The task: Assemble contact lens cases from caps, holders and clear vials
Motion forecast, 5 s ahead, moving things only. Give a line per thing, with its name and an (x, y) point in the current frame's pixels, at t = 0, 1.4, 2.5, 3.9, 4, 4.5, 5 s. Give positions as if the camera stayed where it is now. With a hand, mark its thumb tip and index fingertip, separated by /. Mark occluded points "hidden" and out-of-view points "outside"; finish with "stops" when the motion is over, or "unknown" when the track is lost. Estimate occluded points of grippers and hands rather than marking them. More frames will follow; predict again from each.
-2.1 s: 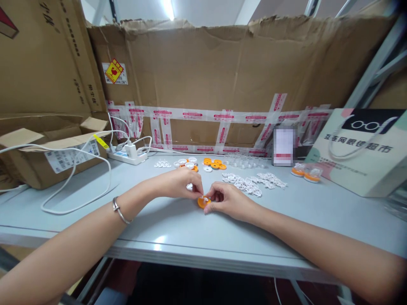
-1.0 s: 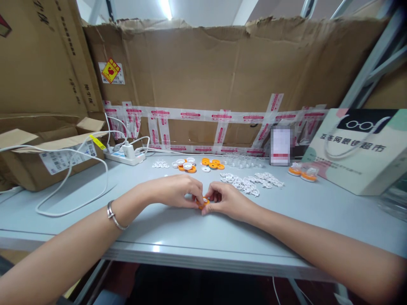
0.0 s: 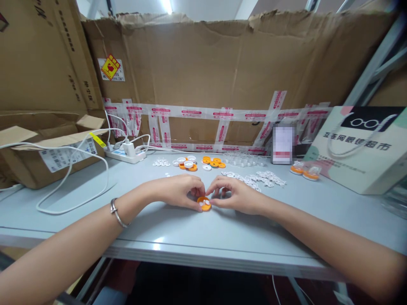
white round cap insert: hidden hidden (196, 185) (203, 193) (203, 193) (204, 195) (204, 199)
left hand: (204, 211)/(203, 201) (203, 212)/(204, 201) (197, 187)/(193, 188) (202, 194)/(200, 194) (202, 194)/(201, 194) (202, 197)/(200, 197) (202, 204)/(201, 202)
right hand: (210, 204)/(207, 198) (209, 211)/(207, 200) (205, 210)/(202, 201) (202, 208)/(205, 201) stops

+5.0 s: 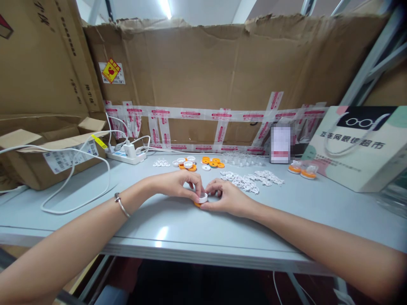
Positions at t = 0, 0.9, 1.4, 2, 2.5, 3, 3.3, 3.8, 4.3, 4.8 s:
white round cap insert: (202, 198) (201, 199) (198, 199) (195, 194) stops
white lens holder stem: hidden hidden hidden hidden hidden hidden hidden (267, 172) (265, 158) (212, 163)
left hand: (201, 202)/(200, 201) (202, 208)/(208, 198) (198, 206)/(209, 200) (195, 204)/(201, 195) (199, 183)/(200, 186) (200, 189)/(201, 189) (199, 189)/(201, 188) (199, 188)/(201, 188) (200, 182)/(199, 182) (212, 173)/(215, 156)
right hand: (201, 207)/(203, 197) (204, 207)/(201, 199) (204, 204)/(201, 196) (242, 148)/(239, 150) (251, 143)/(248, 145) (269, 169)/(273, 169) (287, 159)/(290, 160) (269, 173)/(270, 172) (262, 161)/(265, 161) (213, 162)/(209, 158)

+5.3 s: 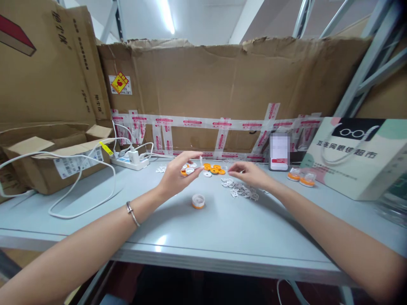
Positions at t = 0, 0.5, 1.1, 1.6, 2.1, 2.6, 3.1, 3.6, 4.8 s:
white lens holder stem: (201, 162) (205, 166) (212, 164) (215, 174) (212, 176) (218, 182) (219, 183) (217, 182) (205, 179)
white lens basket: hidden (224, 179) (219, 159) (217, 172) (213, 175) (219, 180) (220, 183) (218, 182) (206, 180)
left hand: (202, 169)/(205, 156) (205, 174)/(210, 160) (211, 174)/(218, 155) (213, 181)/(220, 168) (210, 182)/(216, 169) (214, 189)/(222, 177) (215, 191)/(221, 183) (216, 193)/(220, 179) (205, 173)/(205, 179)
right hand: (227, 172)/(228, 172) (222, 182)/(224, 183) (223, 155)/(219, 157) (216, 166)/(220, 171) (213, 169)/(208, 174) (215, 181)/(202, 166) (211, 183)/(198, 168) (211, 183)/(204, 160) (207, 177)/(202, 171)

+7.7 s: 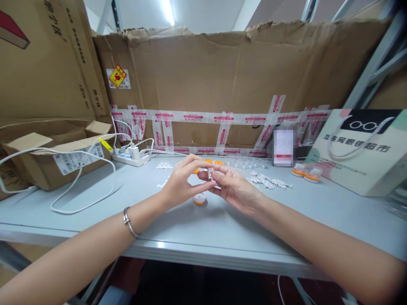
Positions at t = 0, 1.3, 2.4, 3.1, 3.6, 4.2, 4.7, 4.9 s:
white lens holder stem: (211, 175) (210, 171) (212, 176) (212, 177) (216, 183) (213, 175) (210, 170) (210, 171)
white lens basket: (210, 175) (209, 171) (211, 176) (211, 177) (215, 183) (212, 175) (208, 170) (208, 171)
white lens basket: hidden hidden hidden (243, 175) (218, 168) (215, 170) stops
left hand: (215, 182)/(215, 167) (212, 180)/(216, 162) (215, 188)/(222, 169) (214, 188)/(221, 170) (219, 193)/(228, 176) (216, 185)/(222, 163) (211, 178)/(214, 163) (213, 178)/(217, 164)
right hand: (211, 170)/(205, 167) (250, 180)/(251, 179) (252, 177)/(249, 175) (243, 176)/(241, 176) (219, 166)/(218, 172) (217, 166)/(211, 160) (216, 169)/(215, 164) (215, 171)/(214, 167)

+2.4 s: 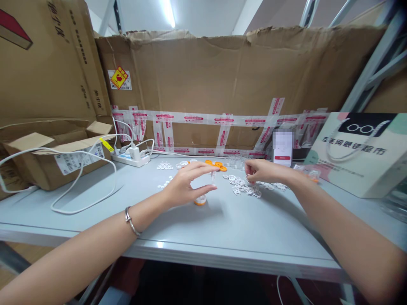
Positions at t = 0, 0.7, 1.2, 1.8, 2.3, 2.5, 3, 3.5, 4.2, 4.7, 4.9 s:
white lens basket: hidden (243, 176) (219, 169) (216, 171) (214, 169) (213, 172) (213, 172) (213, 172) (213, 173) (209, 174) (211, 171)
left hand: (216, 189)/(222, 170) (215, 189)/(221, 171) (220, 194)/(229, 177) (216, 186)/(223, 165) (212, 179)/(215, 164) (213, 179)/(218, 165) (214, 180)/(218, 165) (216, 181)/(216, 170) (215, 179)/(216, 170) (214, 183)/(215, 169) (206, 198)/(208, 176)
right hand: (252, 178)/(249, 176) (243, 178)/(241, 177) (220, 168)/(218, 173) (218, 167)/(212, 161) (217, 170)/(216, 165) (216, 172)/(215, 168) (216, 171)/(215, 166) (216, 171)/(215, 168) (212, 173)/(212, 174) stops

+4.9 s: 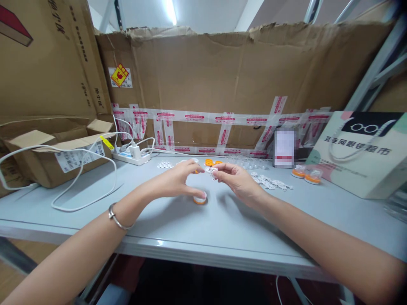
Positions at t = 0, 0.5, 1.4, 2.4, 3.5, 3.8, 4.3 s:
white lens holder stem: (211, 170) (206, 182) (204, 188) (205, 185) stops
white lens basket: (210, 170) (205, 182) (203, 188) (204, 185) (204, 186) (205, 186) hidden
white lens basket: (212, 170) (207, 182) (205, 188) (206, 185) (206, 186) (206, 186) hidden
clear plastic vial: hidden hidden hidden hidden (261, 146) (209, 170) (207, 181)
left hand: (207, 197)/(209, 175) (205, 204)/(199, 194) (211, 201)/(201, 195) (210, 197)/(198, 195) (212, 200)/(199, 194) (211, 200)/(200, 194) (211, 196)/(205, 192)
right hand: (212, 173)/(212, 172) (205, 184)/(203, 182) (206, 189)/(203, 190) (204, 187)/(201, 181) (260, 145)/(261, 138) (212, 172)/(210, 161) (208, 185)/(205, 177)

